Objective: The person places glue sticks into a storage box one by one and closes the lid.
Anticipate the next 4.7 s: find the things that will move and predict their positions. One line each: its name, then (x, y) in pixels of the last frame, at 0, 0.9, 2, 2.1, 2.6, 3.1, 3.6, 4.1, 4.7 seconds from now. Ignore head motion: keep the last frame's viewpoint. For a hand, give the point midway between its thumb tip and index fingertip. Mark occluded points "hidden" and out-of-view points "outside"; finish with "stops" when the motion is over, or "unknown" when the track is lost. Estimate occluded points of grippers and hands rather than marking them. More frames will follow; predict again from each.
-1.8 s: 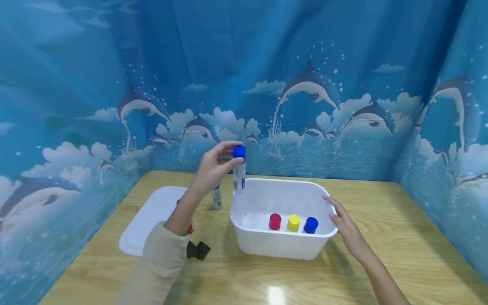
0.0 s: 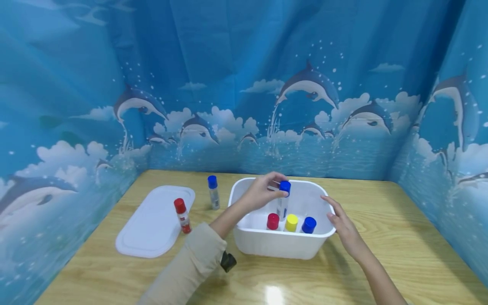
blue-capped glue stick: (283, 201) (283, 211) stops
left hand: (288, 187) (288, 201) (287, 206) (287, 206) (288, 204) (285, 179) (242, 170) (182, 182) (180, 202)

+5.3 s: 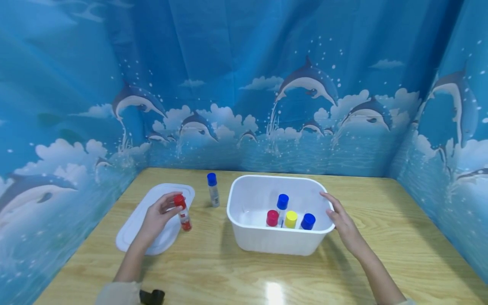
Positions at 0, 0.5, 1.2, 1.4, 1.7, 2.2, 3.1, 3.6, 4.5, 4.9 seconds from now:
red glue stick: (183, 213) (188, 202) (199, 183) (203, 179) (210, 172) (225, 167) (255, 185) (261, 197) (263, 202) (263, 206)
left hand: (180, 199) (186, 188) (196, 166) (200, 160) (207, 153) (224, 148) (257, 170) (265, 183) (268, 191) (267, 196)

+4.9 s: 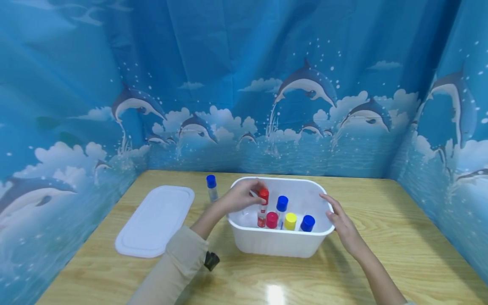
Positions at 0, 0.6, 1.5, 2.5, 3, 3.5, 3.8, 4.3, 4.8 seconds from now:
left hand: (266, 197) (265, 201) (266, 203) (268, 198) (242, 172) (211, 171) (213, 178) (213, 178) (214, 170)

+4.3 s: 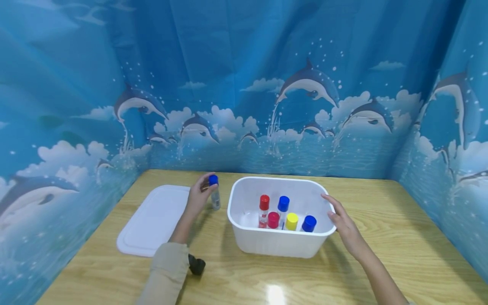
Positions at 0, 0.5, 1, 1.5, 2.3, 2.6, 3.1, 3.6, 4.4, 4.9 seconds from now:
blue-capped glue stick: (215, 192) (216, 185) (216, 174) (223, 165) (241, 174) (244, 181) (245, 191) (245, 197) (244, 201) (244, 205)
left hand: (215, 178) (215, 169) (215, 156) (222, 145) (243, 156) (245, 164) (247, 175) (246, 182) (247, 187) (248, 191)

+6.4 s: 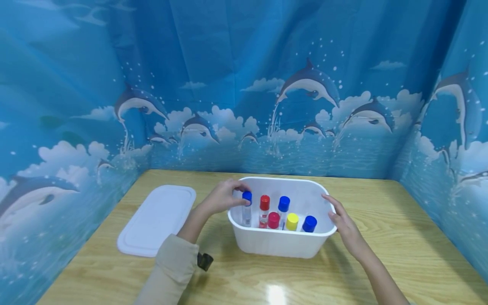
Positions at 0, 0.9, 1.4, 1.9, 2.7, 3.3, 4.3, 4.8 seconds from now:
left hand: (250, 198) (250, 199) (250, 198) (251, 196) (177, 183) (133, 205) (127, 221) (129, 221)

